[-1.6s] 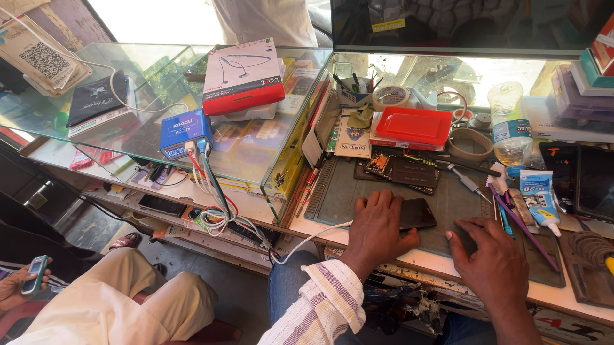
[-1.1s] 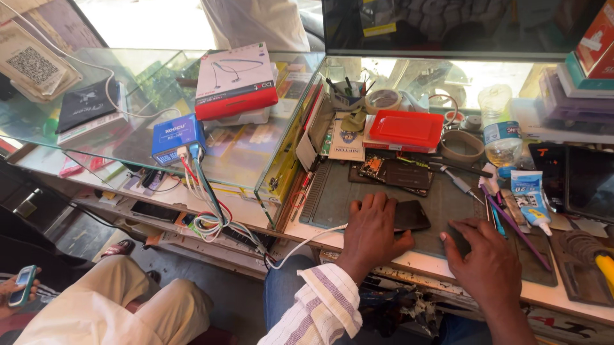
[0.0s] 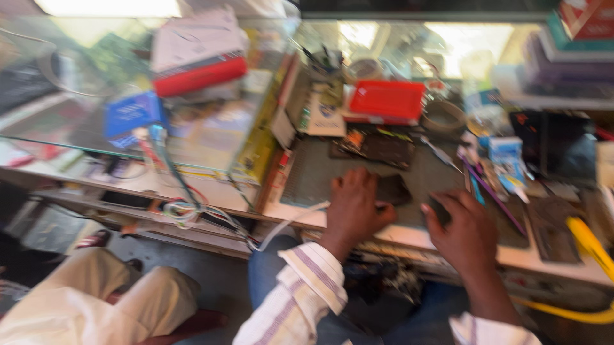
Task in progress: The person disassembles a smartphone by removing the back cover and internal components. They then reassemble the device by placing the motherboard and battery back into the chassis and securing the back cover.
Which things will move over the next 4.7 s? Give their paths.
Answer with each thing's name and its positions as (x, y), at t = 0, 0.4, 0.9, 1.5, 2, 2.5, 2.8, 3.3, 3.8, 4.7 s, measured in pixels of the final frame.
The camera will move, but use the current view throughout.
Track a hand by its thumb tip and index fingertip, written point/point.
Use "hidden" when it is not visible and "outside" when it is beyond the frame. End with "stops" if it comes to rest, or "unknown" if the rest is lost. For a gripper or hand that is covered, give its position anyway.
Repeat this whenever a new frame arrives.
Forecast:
left hand: (388, 208)/(374, 179) (386, 210)/(373, 180) (381, 214)/(364, 188) (383, 212)/(365, 187) (385, 214)/(367, 186) stops

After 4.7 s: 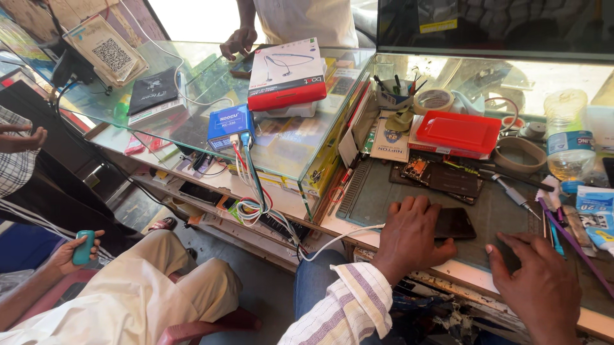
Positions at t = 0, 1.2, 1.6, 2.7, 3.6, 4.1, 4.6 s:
right hand: (491, 250)/(504, 238) (501, 250)/(511, 237) (508, 251)/(514, 237) (504, 251)/(515, 241) stops

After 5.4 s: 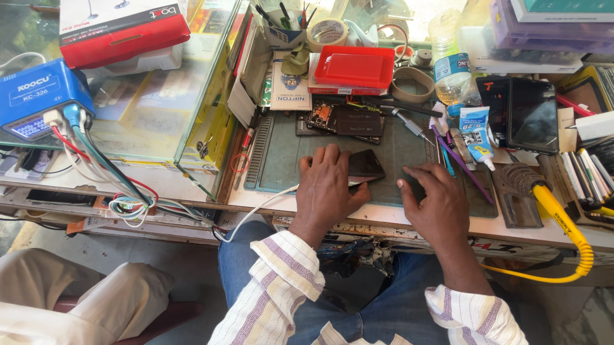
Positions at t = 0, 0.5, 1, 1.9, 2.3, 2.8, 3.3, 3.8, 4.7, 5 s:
dark glossy smartphone: (356, 170) (356, 170) (355, 169) (260, 151) (252, 141) (241, 161) stops
left hand: (364, 187)/(347, 154) (363, 188)/(347, 154) (364, 187)/(350, 148) (278, 155)/(250, 135) (258, 153)/(250, 132) (299, 150)/(281, 122) (321, 142)/(299, 111) (312, 140)/(303, 119) (309, 132)/(307, 124) (309, 127)/(306, 126)
right hand: (401, 184)/(407, 171) (400, 183)/(407, 171) (402, 182)/(407, 171) (398, 181)/(404, 169) (397, 182)/(403, 171) (400, 182)/(405, 170) (397, 170)/(403, 157) (370, 154)/(384, 126) (384, 148)/(389, 132) (390, 145)/(392, 132)

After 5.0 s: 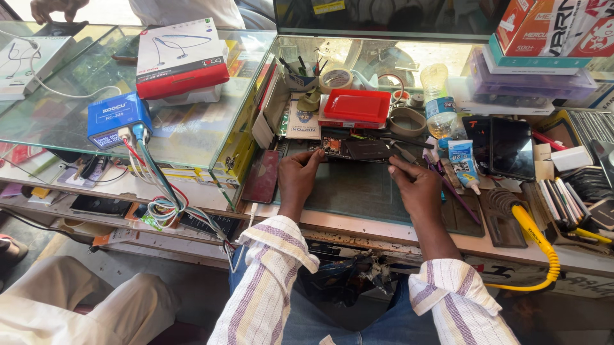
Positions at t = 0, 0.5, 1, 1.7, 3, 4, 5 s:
opened phone chassis with exposed motherboard and battery: (356, 149) (360, 147) (359, 146) (364, 144) (367, 148) (346, 178) (345, 182)
left hand: (322, 151)/(319, 150) (325, 148)/(324, 146) (323, 143)/(322, 140) (338, 146)/(347, 147) (319, 143)/(326, 143) (309, 158)/(320, 161) (316, 160)/(326, 165)
right hand: (391, 169)/(393, 159) (403, 157)/(403, 153) (397, 158)/(396, 140) (399, 165)/(399, 142) (399, 169)/(405, 143) (357, 207)/(364, 167) (369, 183)/(366, 169)

